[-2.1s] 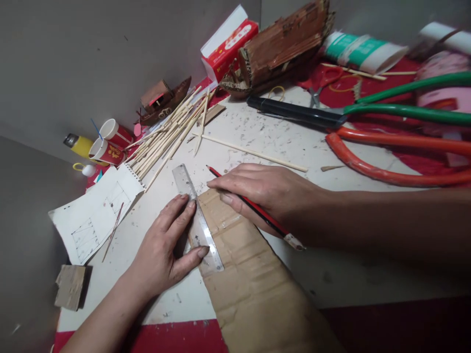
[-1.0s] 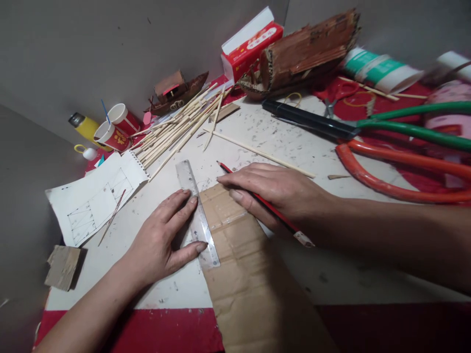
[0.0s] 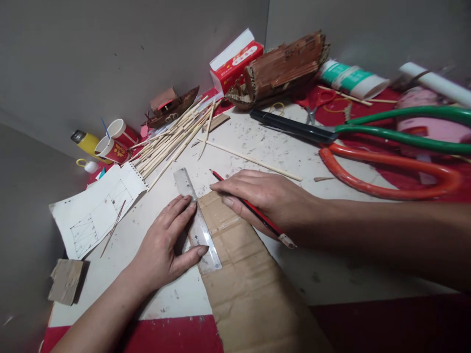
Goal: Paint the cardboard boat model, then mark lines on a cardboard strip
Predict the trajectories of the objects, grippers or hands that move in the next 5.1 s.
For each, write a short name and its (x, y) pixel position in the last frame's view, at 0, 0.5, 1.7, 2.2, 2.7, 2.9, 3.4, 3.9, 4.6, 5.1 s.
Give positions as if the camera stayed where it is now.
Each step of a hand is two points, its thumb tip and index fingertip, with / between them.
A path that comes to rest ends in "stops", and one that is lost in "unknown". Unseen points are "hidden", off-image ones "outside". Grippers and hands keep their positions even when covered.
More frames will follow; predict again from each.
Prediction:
red and black pencil: (252, 208) (251, 208) (252, 208) (251, 208) (252, 208) (255, 206) (260, 195) (250, 201) (251, 199) (252, 197)
right hand: (223, 201)/(210, 195) (223, 202)/(209, 194) (224, 202)/(210, 195) (224, 202)/(211, 195) (224, 202)/(210, 193) (224, 200)/(209, 190) (219, 201)/(207, 202) (217, 205)/(208, 209) (217, 203)/(208, 210) (216, 208)/(217, 220)

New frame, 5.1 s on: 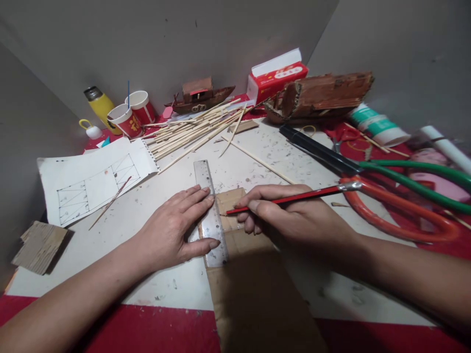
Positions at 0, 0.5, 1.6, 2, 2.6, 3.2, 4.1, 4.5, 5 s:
right hand: (242, 203)/(241, 215) (246, 215)/(244, 223) (242, 198)/(240, 199) (242, 195)/(238, 201) (239, 196)/(235, 202) (241, 198)/(238, 207) (243, 214)/(251, 219) (246, 207)/(253, 211) (241, 198)/(237, 198)

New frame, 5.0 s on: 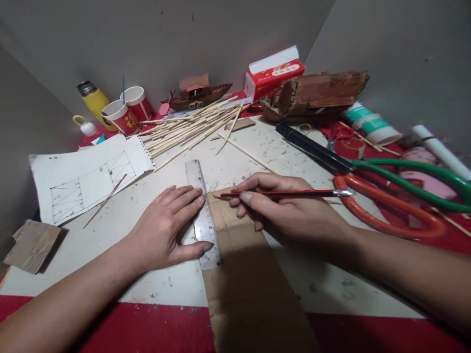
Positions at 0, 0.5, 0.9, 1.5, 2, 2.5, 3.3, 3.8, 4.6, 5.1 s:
clear plastic ruler: (202, 213) (205, 212) (206, 213) (206, 213) (206, 213) (205, 213) (187, 220) (187, 220) (183, 182) (183, 182)
red and black pencil: (281, 194) (277, 194) (276, 195) (279, 194) (278, 199) (277, 199) (284, 189) (282, 188) (330, 161) (313, 172)
brown cardboard strip: (248, 273) (248, 273) (248, 273) (248, 273) (248, 273) (248, 273) (243, 272) (231, 272) (219, 231) (213, 243)
left hand: (208, 247)/(208, 200) (209, 246)/(212, 200) (211, 246)/(213, 200) (212, 246)/(215, 201) (212, 248)/(215, 201) (212, 247)/(215, 201) (196, 220)/(199, 194) (196, 221)/(204, 192) (194, 208)/(198, 185) (201, 223)/(211, 198)
right hand: (236, 196)/(232, 196) (233, 194)/(228, 196) (233, 195)/(228, 199) (236, 205)/(239, 211) (235, 211)/(240, 220) (237, 215)/(239, 219) (246, 185)/(242, 175) (243, 193)/(236, 180) (268, 165)/(260, 140) (258, 173)/(251, 156)

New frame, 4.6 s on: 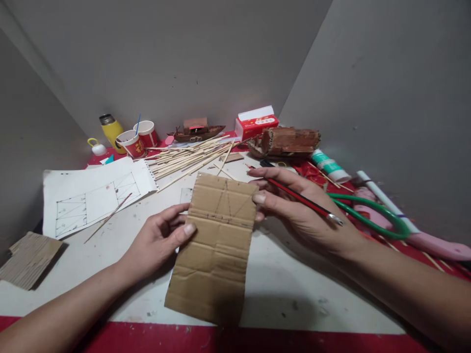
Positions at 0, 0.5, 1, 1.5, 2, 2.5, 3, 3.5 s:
red and black pencil: (296, 195) (286, 202) (278, 206) (278, 205) (285, 205) (285, 213) stops
brown cardboard strip: (216, 247) (210, 259) (209, 259) (215, 257) (218, 254) (220, 251) (222, 257) (222, 258)
left hand: (196, 225)/(198, 206) (202, 239)/(210, 218) (203, 241)/(211, 220) (204, 240)/(210, 222) (203, 238)/(204, 219) (204, 238)/(199, 220) (209, 247)/(212, 220) (209, 248)/(214, 220)
right hand: (254, 195)/(248, 174) (247, 200)/(242, 186) (240, 204)/(234, 193) (242, 203)/(234, 191) (247, 201)/(238, 186) (241, 209)/(233, 197) (240, 210)/(230, 199) (239, 209)/(234, 200)

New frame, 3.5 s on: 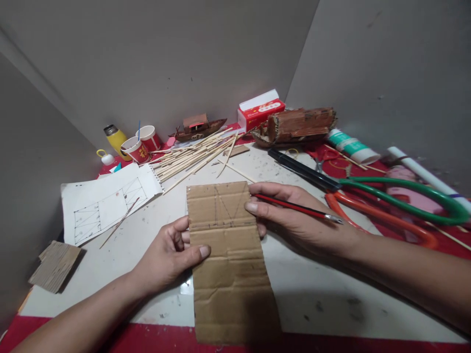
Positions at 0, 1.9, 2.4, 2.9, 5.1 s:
clear plastic ruler: (187, 282) (182, 249) (189, 246) (186, 236) (176, 241)
red and black pencil: (294, 207) hidden hidden hidden (280, 201)
brown cardboard strip: (228, 258) hidden hidden hidden (243, 251)
left hand: (214, 249)/(218, 219) (190, 225)/(183, 240) (191, 236)/(184, 229) (194, 238)/(186, 228) (181, 230)/(186, 209)

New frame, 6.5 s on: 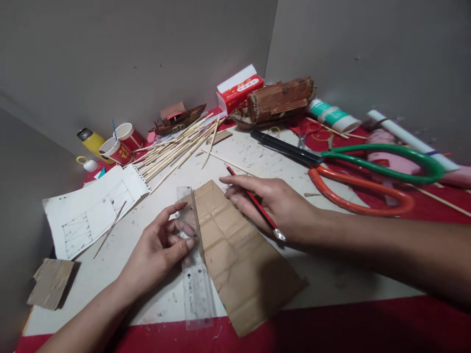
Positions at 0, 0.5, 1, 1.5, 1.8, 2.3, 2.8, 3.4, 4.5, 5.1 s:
clear plastic ruler: (193, 255) (207, 256) (204, 254) (198, 253) (198, 253) stops
red and black pencil: (254, 201) (248, 211) (247, 212) (250, 214) (249, 214) (246, 212) (247, 211) (250, 213) hidden (236, 175)
right hand: (230, 195)/(214, 185) (230, 206)/(211, 195) (229, 210)/(211, 197) (230, 208)/(214, 195) (229, 208)/(216, 195) (229, 209)/(212, 194) stops

